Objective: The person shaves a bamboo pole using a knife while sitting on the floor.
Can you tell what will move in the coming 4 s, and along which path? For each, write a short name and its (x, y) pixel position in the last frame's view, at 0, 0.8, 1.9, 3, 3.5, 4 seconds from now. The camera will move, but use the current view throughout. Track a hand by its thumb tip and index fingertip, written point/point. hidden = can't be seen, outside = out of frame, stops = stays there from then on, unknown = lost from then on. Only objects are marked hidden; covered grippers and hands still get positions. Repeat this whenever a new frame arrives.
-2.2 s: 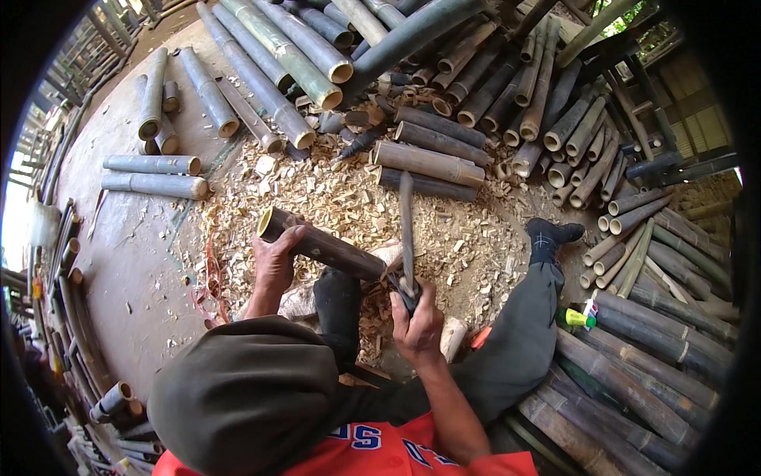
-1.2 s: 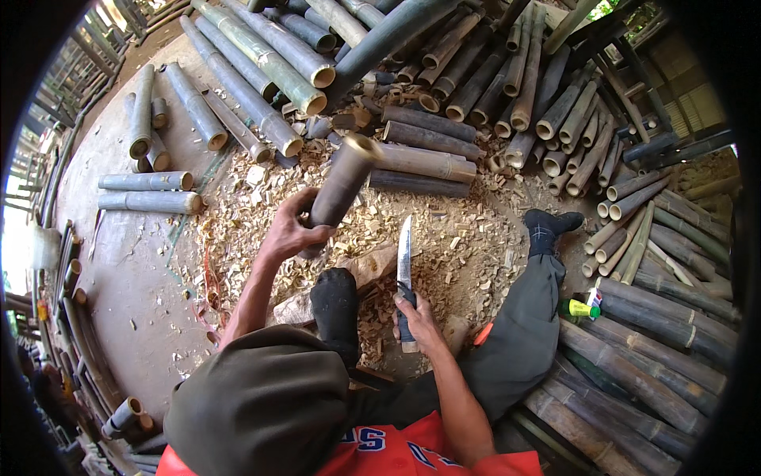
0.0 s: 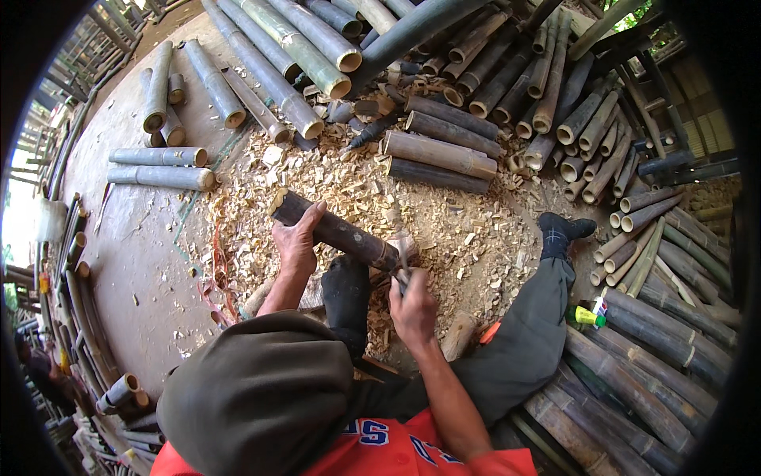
long knife with dark handle: (402, 256) (398, 247) (402, 250) (407, 254) (398, 253) (390, 246)
left hand: (318, 207)/(308, 206) (325, 221)/(317, 217) (322, 229)/(313, 219) (318, 228)/(310, 224) (320, 208)/(305, 205) (317, 212)/(301, 207)

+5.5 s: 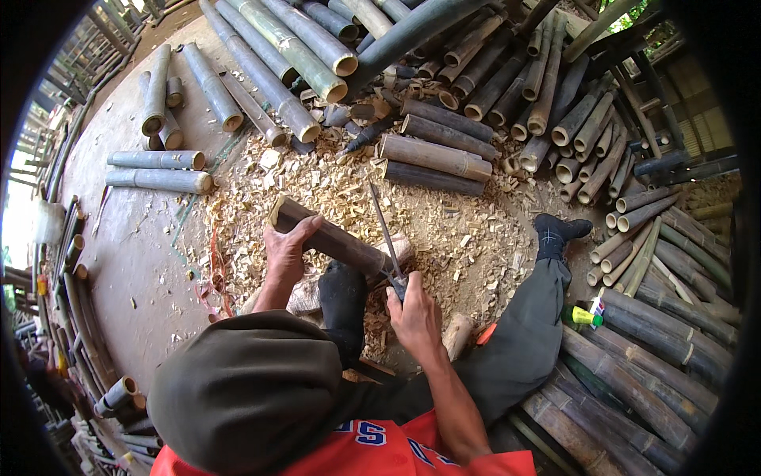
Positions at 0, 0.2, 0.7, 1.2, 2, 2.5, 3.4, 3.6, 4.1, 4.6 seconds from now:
long knife with dark handle: (391, 250) (405, 264) (397, 247) (402, 248) (409, 246) (406, 266) (399, 252) (410, 238) (412, 231) (411, 249)
short dark bamboo tube: (332, 239) (341, 238) (336, 235) (328, 240) (330, 242) (338, 242) (336, 246) (342, 254) (353, 261) (365, 263)
left hand: (319, 218)/(313, 213) (322, 218)/(313, 213) (315, 220)/(308, 211) (313, 218)/(300, 214) (309, 239)/(302, 216) (313, 233)/(306, 214) (320, 254)/(308, 218) (340, 269)/(318, 229) (360, 284)/(335, 241) (374, 285)/(352, 242)

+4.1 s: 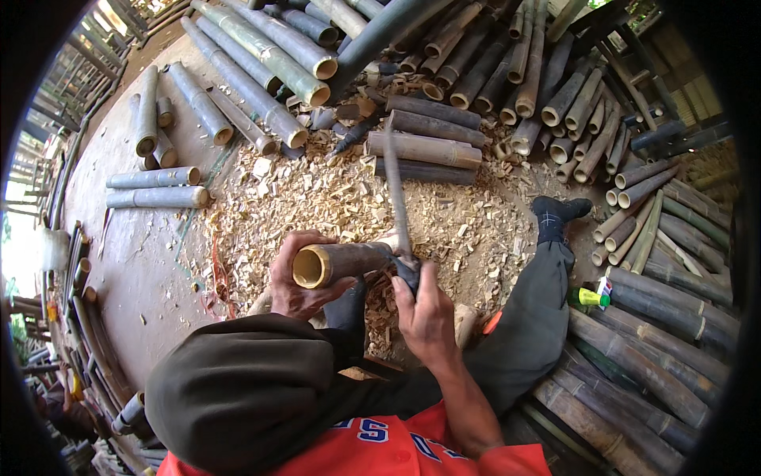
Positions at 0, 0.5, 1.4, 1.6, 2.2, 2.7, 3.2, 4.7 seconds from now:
long knife with dark handle: (402, 226) (406, 244) (391, 242) (400, 245) (433, 260) (426, 259) (424, 262) (433, 268)
short dark bamboo tube: (345, 261) (353, 261) (344, 256) (338, 255) (360, 195) (348, 219) (280, 169) (261, 161)
short light brown bamboo tube: (424, 150) (424, 150) (424, 150) (424, 150) (424, 150) (424, 150) (424, 150) (251, 187)
left hand: (354, 282)/(325, 242) (368, 282)/(342, 242) (358, 271)/(323, 240) (355, 272)/(318, 241) (369, 256)/(353, 218) (320, 247)/(333, 254) (306, 212)/(307, 209) (258, 171)/(252, 183)
right hand: (399, 282)/(411, 269) (398, 284)/(413, 279) (394, 283)/(410, 279) (390, 285)/(406, 280) (423, 290)/(428, 294) (420, 286)/(422, 294) (417, 287)/(421, 294) (425, 288)/(429, 287)

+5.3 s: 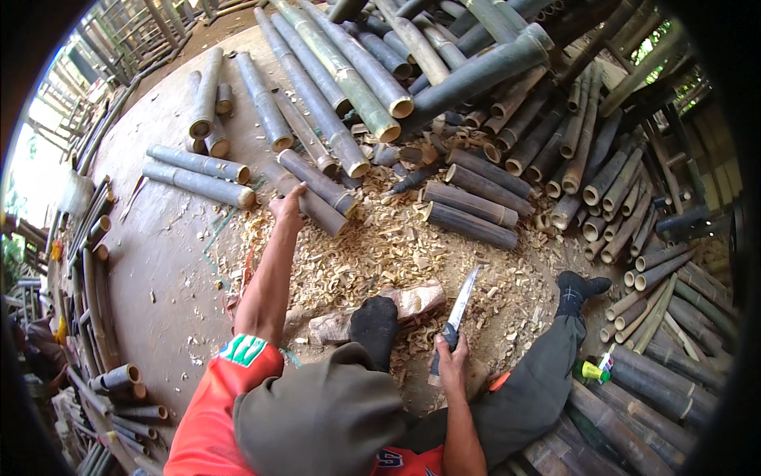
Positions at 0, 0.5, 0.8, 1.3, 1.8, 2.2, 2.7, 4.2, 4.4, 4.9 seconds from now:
long knife with dark handle: (455, 319) (427, 313) (427, 306) (417, 292) (427, 296) (431, 297) (429, 311) (416, 305) (428, 296) (424, 320)
short light brown bamboo tube: (307, 201) (365, 274) (363, 279) (370, 278) (367, 282) (365, 284) (369, 284) (367, 288) (354, 286) (366, 288)
left hand: (306, 180)/(293, 189) (344, 248)/(338, 245) (345, 248)/(336, 247) (353, 257)/(348, 248) (352, 265)/(344, 250) (349, 274)/(339, 255) (353, 267)/(341, 257) (347, 277)/(336, 260) (337, 267)/(323, 259) (349, 281)/(339, 268)
right hand: (439, 337)/(445, 337) (419, 340)/(434, 332) (415, 333)/(429, 326) (414, 329)/(428, 325) (418, 330)/(432, 325) (418, 335)/(434, 325) (418, 331)/(431, 328) (414, 339)/(428, 335) (415, 335)/(432, 326) (414, 337)/(428, 334)

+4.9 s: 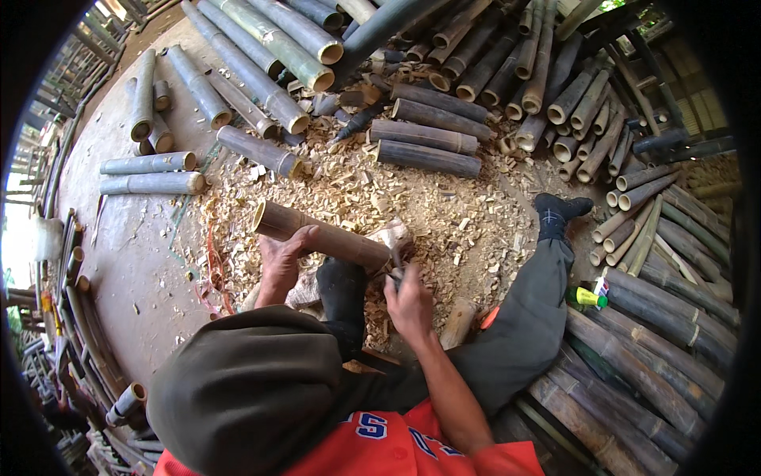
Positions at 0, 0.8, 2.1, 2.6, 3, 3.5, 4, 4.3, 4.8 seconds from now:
long knife with dark handle: (397, 262) (398, 260) (395, 242) (390, 229) (400, 227) (403, 259) (401, 245) (398, 265) (438, 261)
short light brown bamboo tube: (323, 236) (325, 234) (324, 228) (320, 231) (322, 229) (333, 235) (328, 238) (330, 243) (340, 194)
left hand: (310, 233)/(301, 224) (307, 226)/(295, 211) (307, 219)/(298, 208) (309, 227)/(299, 210) (312, 227)/(300, 205) (312, 247)/(304, 208) (314, 242)/(302, 209) (309, 255)/(302, 216) (329, 235)/(321, 193)
right hand: (389, 282)/(404, 276) (393, 282)/(407, 273) (394, 267)/(409, 261) (387, 273)/(404, 268) (392, 270)/(410, 260) (399, 274)/(413, 268) (402, 277)/(416, 271) (397, 281)/(412, 278) (421, 278)/(429, 277)

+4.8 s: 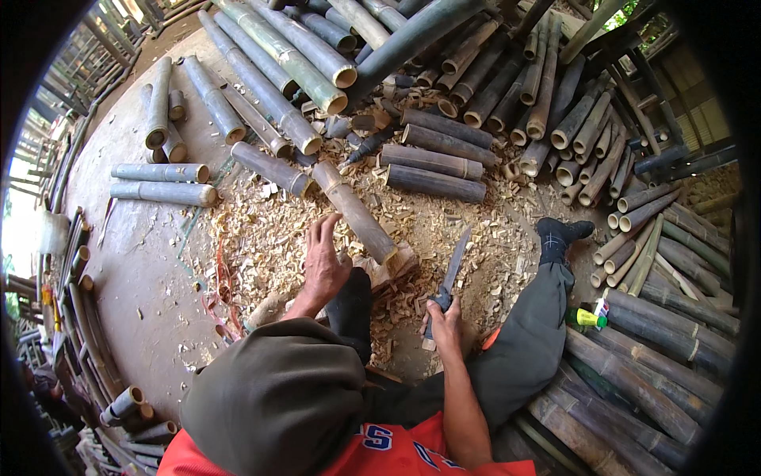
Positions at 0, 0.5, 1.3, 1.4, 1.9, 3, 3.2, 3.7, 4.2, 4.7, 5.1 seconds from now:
long knife with dark handle: (447, 283) (447, 282) (414, 260) (413, 254) (420, 266) (422, 286) (420, 285) (418, 273) (401, 256) (398, 255) (405, 263)
short light brown bamboo tube: (356, 214) (372, 180) (339, 243) (337, 243) (342, 241) (268, 187) (267, 187) (340, 239) (343, 246) stops
left hand: (343, 253)/(338, 212) (372, 207)/(369, 174) (317, 217)/(311, 222) (316, 220)/(309, 224) (322, 217)/(315, 219) (264, 167)/(255, 180) (261, 167)/(252, 180) (322, 225)/(317, 222) (324, 222)/(314, 226) (329, 225)/(321, 221) (335, 233)/(325, 221)
right hand: (430, 300)/(438, 298) (427, 298)/(436, 291) (408, 296)/(421, 288) (404, 293)/(420, 279) (403, 293)/(419, 288) (414, 317)/(423, 317) (412, 316)/(420, 315) (412, 306)/(426, 299) (401, 293)/(415, 286) (401, 290)/(417, 286) (405, 281)/(421, 278)

